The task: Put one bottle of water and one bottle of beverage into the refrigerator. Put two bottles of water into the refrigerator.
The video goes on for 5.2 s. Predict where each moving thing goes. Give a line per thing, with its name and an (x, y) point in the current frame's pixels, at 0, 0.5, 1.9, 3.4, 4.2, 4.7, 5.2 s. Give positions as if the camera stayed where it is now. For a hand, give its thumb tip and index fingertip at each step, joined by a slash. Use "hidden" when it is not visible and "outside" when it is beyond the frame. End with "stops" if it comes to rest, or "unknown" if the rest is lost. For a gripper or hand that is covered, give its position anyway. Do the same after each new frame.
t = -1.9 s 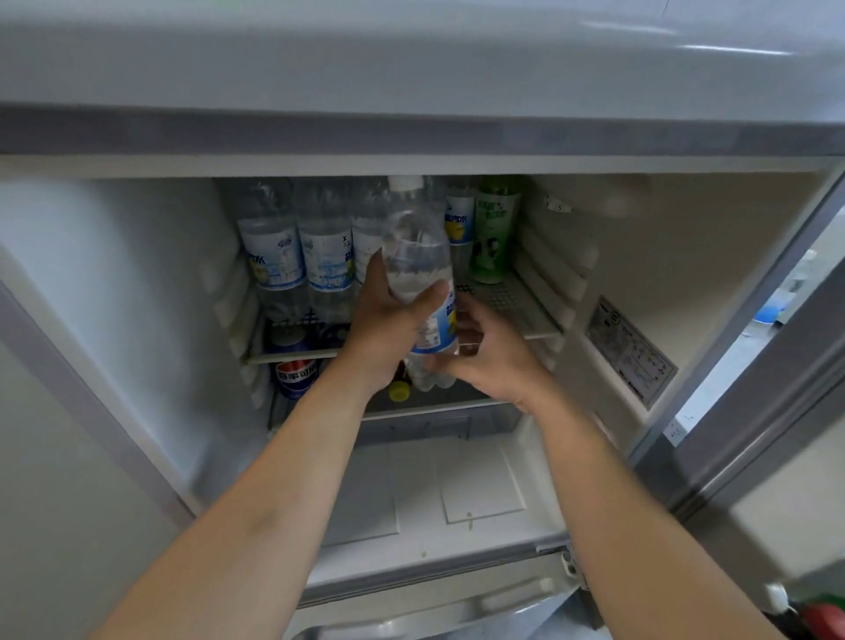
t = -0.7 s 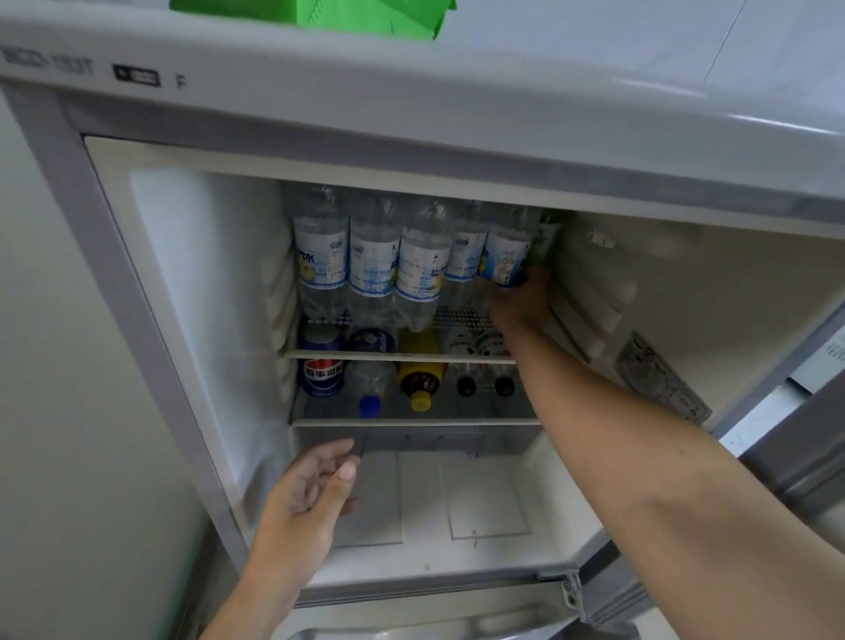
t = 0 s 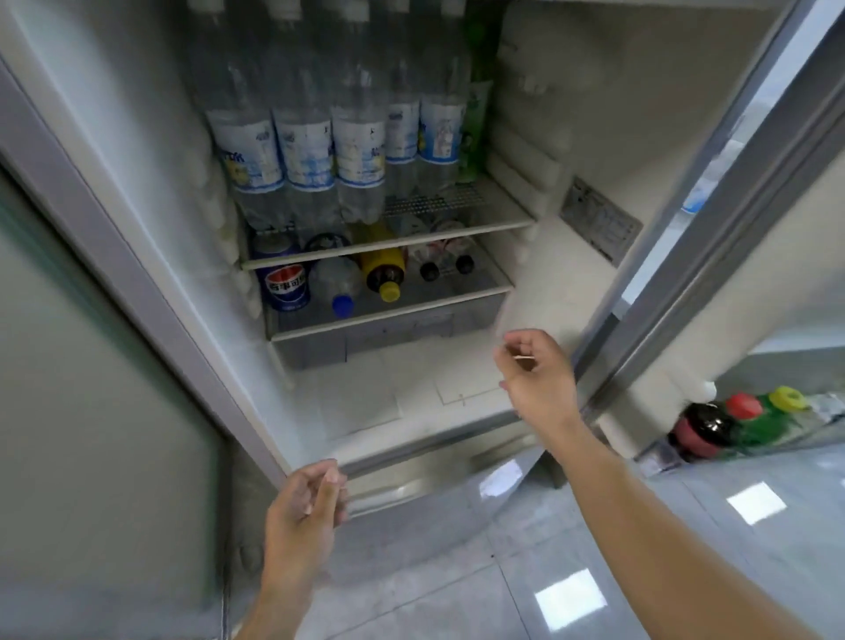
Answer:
left hand: (332, 473)/(339, 468) (464, 612)/(467, 615) outside outside (824, 210)/(815, 205) (718, 175)/(694, 167) (681, 162)/(666, 151)
right hand: (496, 347)/(499, 340) outside/(724, 639) outside outside outside/(843, 185) (755, 132)/(742, 122) (728, 162)/(720, 154)

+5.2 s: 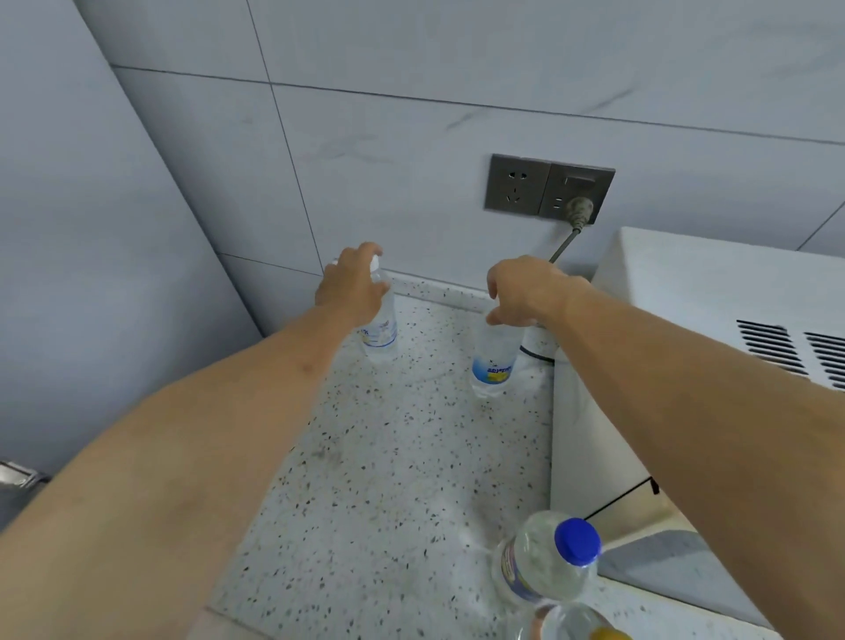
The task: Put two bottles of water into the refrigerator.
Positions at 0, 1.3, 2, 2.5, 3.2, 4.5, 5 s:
clear water bottle with pale white label: (379, 317) (306, 552) (281, 617) outside hidden outside outside
clear water bottle with blue and yellow label: (496, 350) (387, 569) (396, 583) outside hidden outside outside
left hand: (386, 281)/(378, 255) (310, 552)/(277, 514) outside/(276, 604) outside unknown
right hand: (487, 315)/(500, 296) (362, 522)/(396, 490) (364, 634)/(388, 576) outside unknown

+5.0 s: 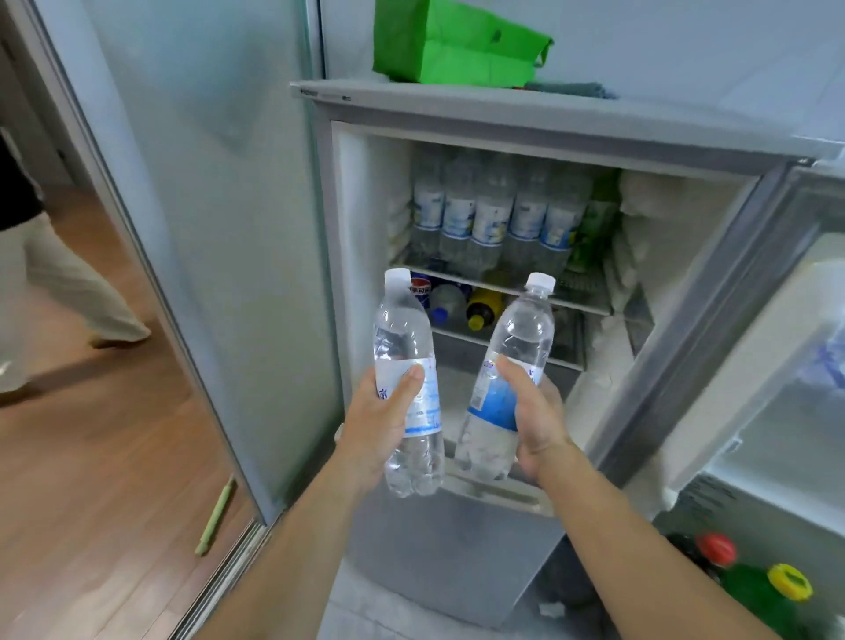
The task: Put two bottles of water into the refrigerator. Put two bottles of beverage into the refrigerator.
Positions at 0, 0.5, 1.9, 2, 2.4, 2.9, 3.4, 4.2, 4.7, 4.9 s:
clear water bottle with pale white label: (407, 385) (429, 253) (518, 228) (520, 227) (520, 222) (515, 218) (515, 218) hidden hidden hidden
clear water bottle with blue and yellow label: (507, 380) (537, 254) (559, 228) (556, 226) (552, 226) (549, 227) (549, 227) hidden hidden hidden
left hand: (418, 369)/(412, 368) (441, 259)/(421, 250) (528, 265)/(500, 239) (528, 262)/(500, 243) (502, 257)/(502, 258) (466, 277)/(469, 265) (468, 346)/(470, 323) outside outside outside
right hand: (494, 362)/(496, 364) (526, 252)/(542, 257) (541, 256)/(572, 244) (536, 255)/(568, 243) (532, 253)/(566, 243) (540, 262)/(570, 254) (542, 356)/(550, 351) outside outside outside

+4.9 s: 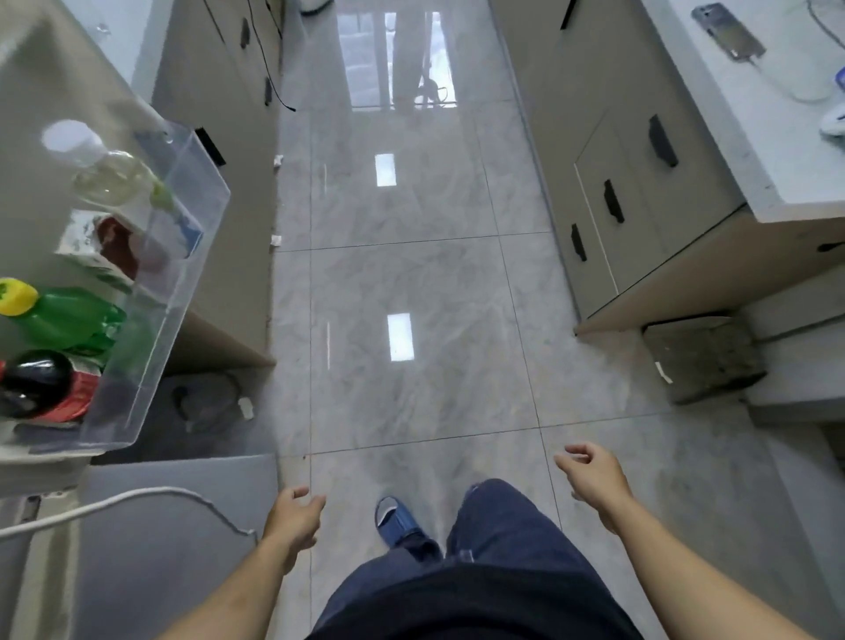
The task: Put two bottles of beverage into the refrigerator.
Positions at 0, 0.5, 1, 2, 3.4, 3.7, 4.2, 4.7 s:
blue-capped bottle with dark blue label: hidden hidden outside outside outside outside (252, 92) (351, 119)
yellow-capped bottle with orange label: hidden hidden outside outside outside outside outside (287, 73)
left hand: (320, 498)/(307, 489) (375, 325)/(365, 322) (353, 284)/(345, 287) (245, 130)/(240, 137) outside outside (221, 55)/(236, 57) (331, 73)/(326, 100)
right hand: (556, 458)/(564, 453) (586, 380)/(590, 385) (505, 181)/(509, 185) (349, 70)/(354, 72) outside outside outside (271, 47)/(286, 72)

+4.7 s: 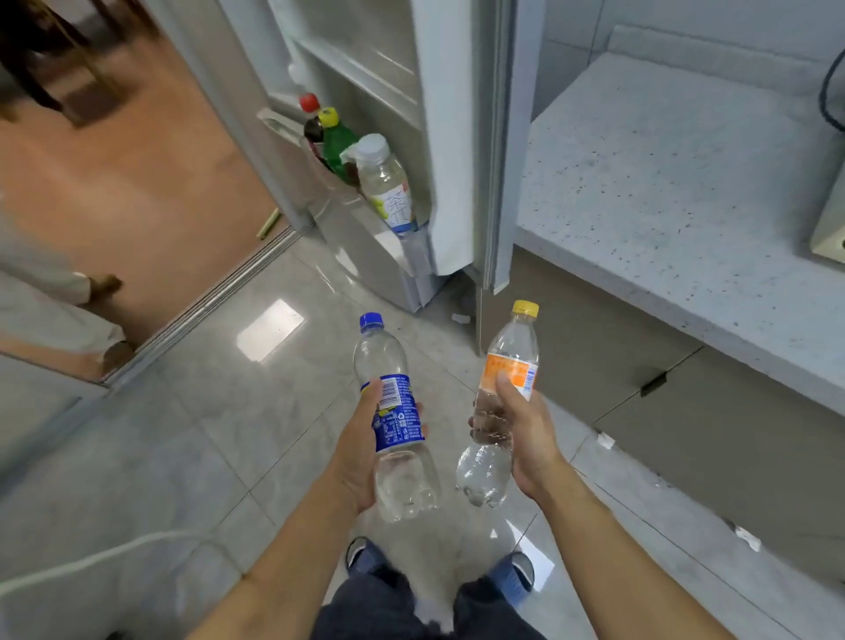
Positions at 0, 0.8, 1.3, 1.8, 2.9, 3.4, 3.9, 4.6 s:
blue-capped bottle with dark blue label: (393, 416) (118, 388) (89, 262) (128, 185) outside outside outside outside
yellow-capped bottle with orange label: (502, 402) (195, 352) (149, 234) (180, 164) outside outside outside outside
left hand: (384, 385)/(413, 396) (87, 359)/(136, 365) (63, 234)/(110, 252) (110, 157)/(147, 184) outside outside outside outside
right hand: (492, 374)/(491, 394) (181, 333)/(199, 342) (137, 218)/(160, 235) (173, 151)/(195, 169) outside outside outside outside

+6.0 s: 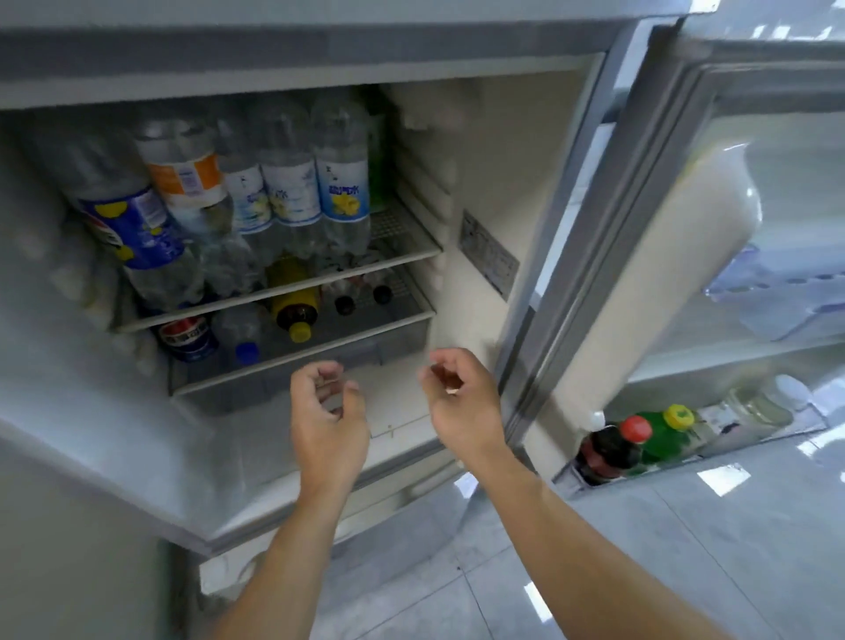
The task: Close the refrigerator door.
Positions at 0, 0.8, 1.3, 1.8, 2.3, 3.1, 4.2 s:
refrigerator door: (720, 284) (720, 284) (720, 284) (701, 284) (822, 334) outside (358, 382)
left hand: (351, 383)/(340, 365) (733, 528)/(749, 518) (768, 485)/(784, 469) outside outside outside outside
right hand: (423, 370)/(426, 358) outside/(837, 482) outside outside outside outside outside/(314, 556)

